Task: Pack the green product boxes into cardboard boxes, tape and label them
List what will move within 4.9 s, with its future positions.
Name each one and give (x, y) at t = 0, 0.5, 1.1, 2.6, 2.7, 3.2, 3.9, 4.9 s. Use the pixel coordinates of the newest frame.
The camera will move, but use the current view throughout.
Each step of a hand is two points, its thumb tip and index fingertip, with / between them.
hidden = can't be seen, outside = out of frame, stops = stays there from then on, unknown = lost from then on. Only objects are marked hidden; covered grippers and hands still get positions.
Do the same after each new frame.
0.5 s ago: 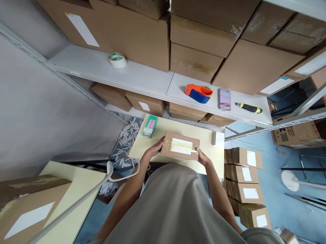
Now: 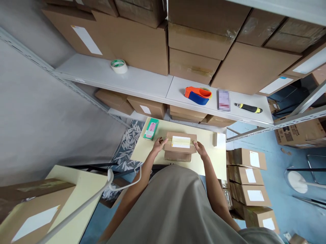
orange and blue tape dispenser: (198, 96) (198, 96) (195, 95) (185, 144) (184, 147) (184, 149) (188, 134) (183, 140)
left hand: (168, 138)/(163, 137) (168, 138)/(165, 137) (189, 113)/(193, 110) (179, 142)/(179, 141) (178, 139)/(178, 140) (178, 141)/(176, 142) (164, 132)/(163, 135) (165, 139)/(162, 140)
right hand: (193, 141)/(192, 142) (192, 141)/(193, 141) (198, 102)/(199, 93) (183, 148)/(183, 147) (183, 152)/(183, 150) (183, 152)/(186, 153) (185, 137)/(193, 138) (178, 142)/(187, 143)

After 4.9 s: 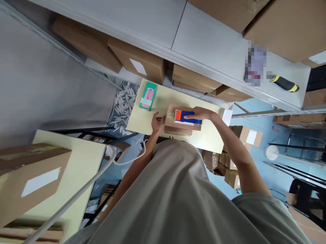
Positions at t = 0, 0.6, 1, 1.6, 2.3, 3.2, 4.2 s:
small cardboard box: (181, 122) (183, 122) (184, 122) (183, 121) (185, 126) (185, 126) (194, 105)
orange and blue tape dispenser: (187, 117) (205, 121) (223, 125) (211, 123) (221, 82) (217, 50) (217, 50)
left hand: (165, 112)/(161, 112) (168, 110)/(167, 110) (169, 110)/(168, 110) (169, 110)/(168, 110) (216, 94)/(220, 94) (166, 111)/(165, 105) (167, 116)/(166, 114)
right hand: (182, 120)/(192, 120) (199, 123)/(208, 125) (217, 125)/(226, 125) (206, 125)/(211, 123) (221, 91)/(223, 87) (202, 105)/(210, 96) (204, 127)/(204, 120)

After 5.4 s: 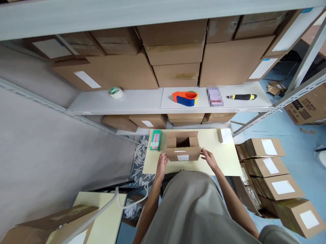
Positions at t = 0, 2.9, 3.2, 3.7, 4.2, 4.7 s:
small cardboard box: (182, 146) outside outside outside outside outside
left hand: (162, 152)/(166, 152) outside outside outside outside outside
right hand: (202, 147)/(197, 151) (84, 237)/(96, 227) (78, 242)/(90, 233) outside outside outside

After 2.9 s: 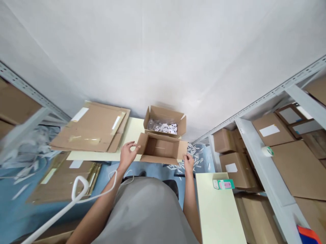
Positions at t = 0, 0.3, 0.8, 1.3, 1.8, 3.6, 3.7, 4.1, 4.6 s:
small cardboard box: (162, 148) (159, 144) (159, 143) (158, 143) (156, 145) (155, 143) (154, 142) (157, 142) (157, 144)
clear air cushion: hidden hidden hidden hidden hidden hidden hidden (155, 121) (159, 143)
left hand: (139, 143)/(137, 147) (139, 142)/(138, 143) (151, 135)/(151, 122) (148, 133)/(152, 132) (147, 136)/(152, 133) stops
right hand: (184, 153)/(182, 154) (180, 148)/(178, 151) (180, 134)/(181, 132) (168, 125)/(167, 123) (162, 132)/(159, 129) unknown

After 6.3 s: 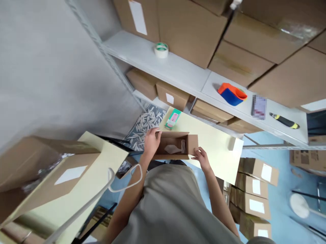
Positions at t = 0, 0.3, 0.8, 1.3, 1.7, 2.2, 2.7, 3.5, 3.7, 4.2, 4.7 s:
small cardboard box: (174, 146) (196, 141) (205, 141) (207, 143) (207, 143) (207, 143) (206, 143) (104, 177) (42, 216) outside outside
green product box: (173, 119) (173, 119) (175, 117) (179, 114) (204, 139) (197, 143) (197, 144) (134, 159) (101, 180) (64, 204) (44, 214)
clear air cushion: (172, 148) (191, 143) (199, 144) (199, 143) hidden hidden hidden hidden hidden hidden hidden
clear air cushion: (183, 146) (200, 144) (206, 146) (209, 145) hidden hidden hidden hidden hidden hidden hidden
left hand: (160, 132)/(161, 130) (184, 129)/(185, 126) (178, 124)/(171, 120) (177, 125)/(172, 120) (191, 142)/(195, 131) (183, 142)/(191, 136) (184, 138)/(182, 129) (113, 171)/(114, 172) (78, 200)/(79, 201) (40, 231)/(39, 234) (23, 223)/(25, 212)
right hand: (195, 148)/(195, 151) (212, 150)/(211, 153) (219, 150)/(215, 153) (226, 147)/(222, 149) (215, 147)/(220, 134) (205, 150)/(206, 142) (213, 147)/(217, 144) (157, 149)/(161, 150) (122, 159)/(128, 159) (82, 173)/(90, 173) (34, 183)/(43, 180)

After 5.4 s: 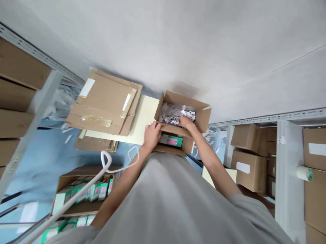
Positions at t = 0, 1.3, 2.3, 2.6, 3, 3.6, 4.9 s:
small cardboard box: (172, 142) (176, 141) (173, 142) (174, 145) (170, 145) (202, 171) outside
green product box: (171, 140) (172, 140) (170, 140) (171, 141) (170, 142) (189, 162) (234, 221)
crumpled white paper: hidden (178, 143) (177, 144) (170, 145) (169, 144) (189, 163) (232, 221)
crumpled white paper: hidden hidden (182, 136) (179, 145) (178, 146) (196, 167) (232, 228)
left hand: (158, 130)/(164, 125) (159, 128)/(163, 123) (159, 129)/(163, 123) (160, 130)/(164, 124) (153, 138)/(148, 132) (174, 153)/(172, 152) (229, 216)/(236, 209)
right hand: (179, 125)/(178, 123) (174, 121)/(172, 117) (185, 138)/(183, 135) (184, 146)/(184, 143) (190, 148)/(189, 149) (206, 171)/(203, 171) (245, 233)/(240, 231)

